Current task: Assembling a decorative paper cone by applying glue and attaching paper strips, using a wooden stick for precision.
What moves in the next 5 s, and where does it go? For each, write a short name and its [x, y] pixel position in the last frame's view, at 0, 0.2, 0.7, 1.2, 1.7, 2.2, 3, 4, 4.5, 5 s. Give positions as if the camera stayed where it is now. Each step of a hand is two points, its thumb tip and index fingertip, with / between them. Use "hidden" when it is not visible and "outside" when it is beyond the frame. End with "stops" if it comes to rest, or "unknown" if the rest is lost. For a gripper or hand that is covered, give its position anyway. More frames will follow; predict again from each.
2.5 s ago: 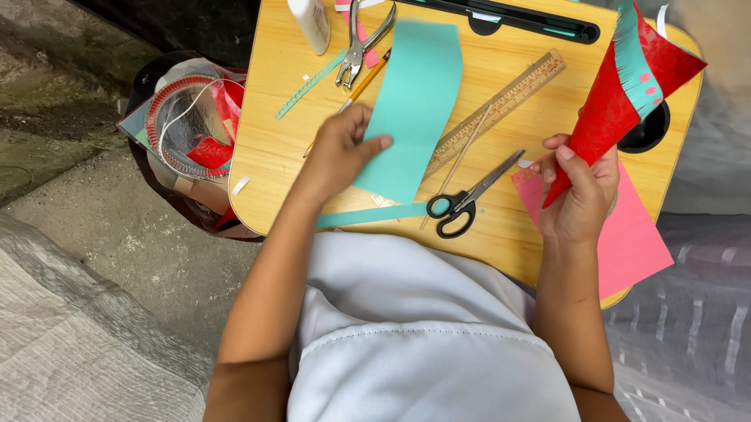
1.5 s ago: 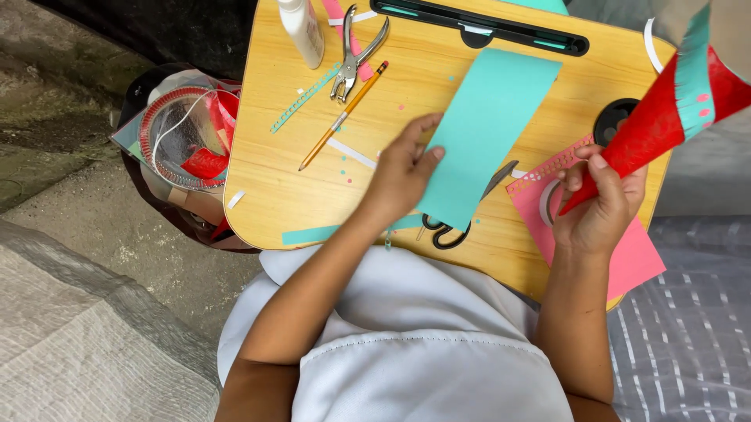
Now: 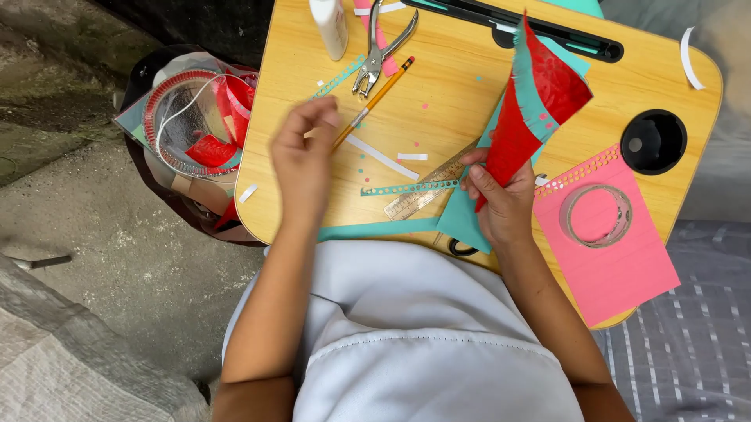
red paper cone with teal fringe: [528, 115] [529, 109] [480, 113] [488, 126] [463, 142] [446, 157] [440, 180] stops
white glue bottle with orange tip: [330, 23] [330, 23] [330, 23] [331, 18] [266, 67] [281, 85] [350, 111] [346, 111] [339, 109] [338, 108]
left hand: [333, 113]/[329, 93] [292, 57]/[343, 70] [300, 4]/[346, 7] [338, 33]/[344, 13] [311, 82]/[285, 66] [329, 111]/[299, 82] [399, 137]/[386, 125] [392, 136]/[380, 123] [386, 133]/[372, 123] [385, 131]/[372, 120]
right hand: [472, 165]/[492, 146] [468, 170]/[488, 133] [454, 169]/[457, 147] [462, 173]/[448, 149] [443, 188]/[442, 168] [429, 194]/[415, 172] [421, 206]/[413, 193] [418, 208]/[420, 210] [417, 208]/[419, 211] [417, 207]/[411, 195]

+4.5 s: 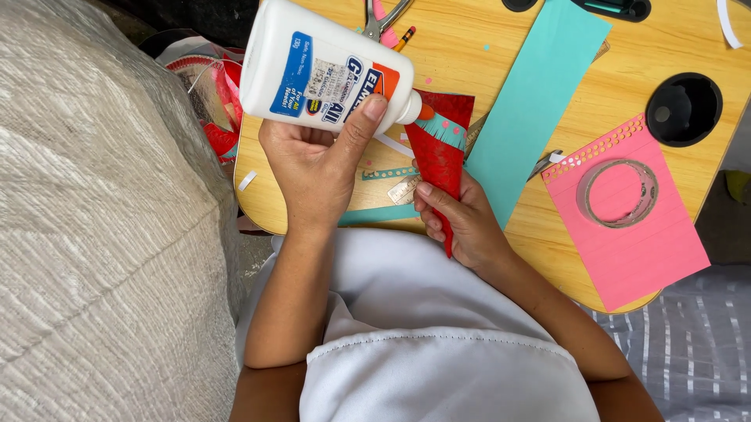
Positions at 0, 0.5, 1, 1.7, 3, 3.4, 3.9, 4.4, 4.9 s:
white glue bottle with orange tip: [325, 74] [324, 73] [325, 74] [319, 75] [323, 72] [285, 67] [311, 73] [315, 73] [275, 65]
left hand: [378, 99]/[363, 89] [377, 97]/[362, 86] [375, 98]/[361, 82] [369, 96]/[356, 83] [373, 98]/[360, 81] [317, 80]/[293, 49] [360, 92]/[344, 74] [363, 92]/[349, 76] [309, 78]/[289, 49]
right hand: [420, 186]/[422, 189] [420, 185]/[414, 172] [420, 185]/[413, 170] [420, 185]/[411, 166] [421, 184]/[412, 165] [423, 188]/[408, 170] stops

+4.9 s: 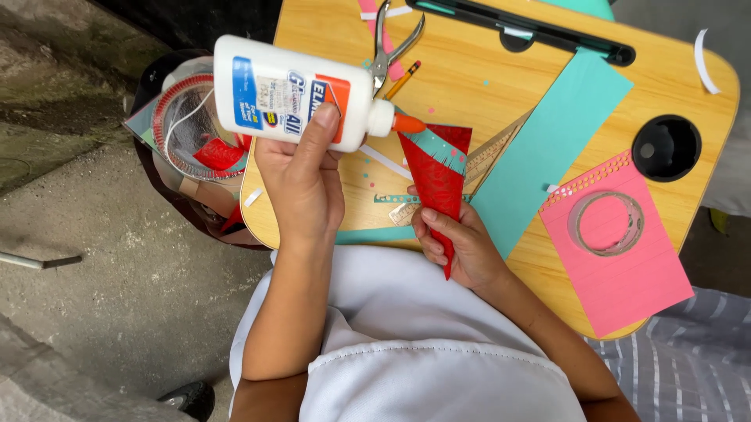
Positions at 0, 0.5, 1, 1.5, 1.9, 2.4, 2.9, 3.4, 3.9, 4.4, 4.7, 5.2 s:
red paper cone with teal fringe: [438, 178] [448, 186] [450, 187] [448, 187] [447, 187] [447, 185] [449, 185] [456, 180] [541, 158] [538, 156] [540, 155] [565, 141]
white glue bottle with orange tip: [296, 96] [315, 113] [332, 121] [332, 120] [278, 101] [311, 105] [315, 105] [285, 71] [337, 11] [324, 28] stops
left hand: [327, 110]/[309, 82] [368, 133]/[334, 109] [388, 146]/[348, 109] [387, 143]/[349, 111] [317, 112]/[291, 93] [368, 124]/[331, 99] [371, 125]/[335, 98] [273, 62]/[301, 59] [318, 5]/[350, 0] [308, 18]/[344, 7] [305, 34]/[345, 17] [379, 108]/[389, 108]
right hand: [424, 212]/[410, 193] [437, 218]/[430, 221] [436, 221]/[430, 220] [437, 222]/[429, 220] [439, 219]/[430, 221] [440, 218]/[431, 222] [439, 216]/[432, 223] [446, 214]/[435, 214] [521, 196]/[502, 174] [518, 192]/[501, 170] [522, 192]/[504, 171] [542, 181]/[523, 159]

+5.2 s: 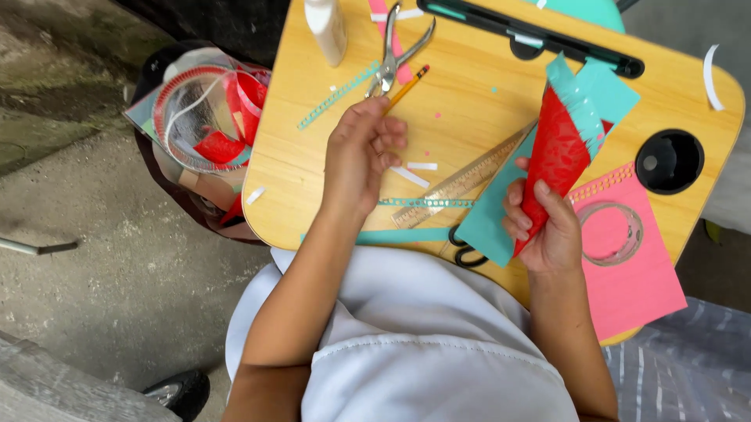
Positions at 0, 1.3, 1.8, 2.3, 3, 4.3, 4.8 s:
red paper cone with teal fringe: [563, 147] [572, 126] [579, 129] [582, 135] [566, 143] [486, 156] [485, 164]
thin wooden stick: hidden hidden [482, 182] [487, 173] [378, 92] [361, 232] [355, 231]
left hand: [377, 106]/[387, 106] [483, 185]/[476, 192] [472, 184]/[471, 185] [471, 189]/[469, 189] [392, 120]/[390, 124] [454, 167]/[452, 164] [454, 143]/[448, 153]
right hand: [538, 185]/[520, 162] [543, 163]/[529, 140] [549, 168]/[534, 142] [555, 177]/[537, 148] [536, 181]/[524, 153] [460, 199]/[451, 184] [454, 212]/[455, 197]

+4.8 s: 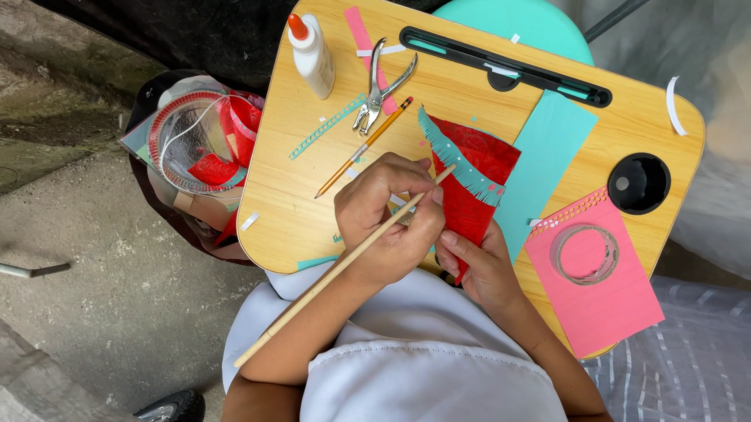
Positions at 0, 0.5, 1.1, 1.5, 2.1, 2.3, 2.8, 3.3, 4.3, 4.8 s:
red paper cone with teal fringe: [469, 190] [468, 192] [486, 186] [513, 172] [495, 179] [491, 179] [478, 187] [462, 204] stops
thin wooden stick: [346, 265] [346, 267] [309, 227] [284, 245] [320, 272] [326, 273] [297, 267] [364, 301] [371, 301] [372, 301]
left hand: [436, 183]/[430, 193] [433, 186]/[429, 194] [402, 185]/[393, 179] [345, 208]/[343, 203] [353, 223]/[355, 230] [352, 223]/[356, 231] [356, 224]/[355, 222] [421, 234]/[429, 237] stops
right hand: [442, 235]/[442, 221] [440, 239]/[440, 223] [453, 230]/[450, 207] [478, 208]/[477, 184] [470, 214]/[463, 187] [474, 215]/[464, 188] [479, 225]/[457, 201] [460, 246]/[443, 218] [460, 250]/[446, 222] [459, 250]/[445, 224]

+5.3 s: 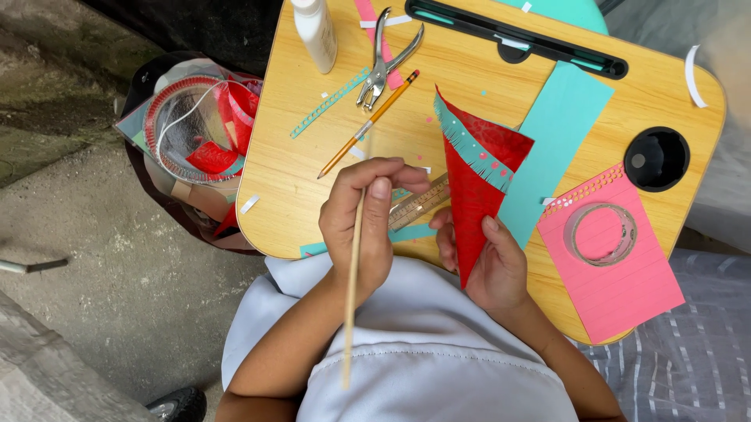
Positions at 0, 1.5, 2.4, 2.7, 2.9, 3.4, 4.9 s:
red paper cone with teal fringe: [478, 182] [513, 163] [495, 175] [487, 182] stops
thin wooden stick: [354, 256] [341, 222] [346, 225] [381, 262] [388, 266] [386, 267] [374, 248]
left hand: [377, 180]/[403, 166] [389, 190]/[394, 189] [415, 209]/[409, 197] [458, 207]/[460, 201] [462, 206]/[465, 203] [459, 202]/[462, 202] [450, 195]/[447, 189]
right hand: [485, 219]/[449, 196] [515, 198]/[480, 167] [499, 215]/[461, 201] [492, 227]/[452, 217] [487, 229]/[449, 213] [483, 233]/[450, 205] [481, 232]/[454, 195]

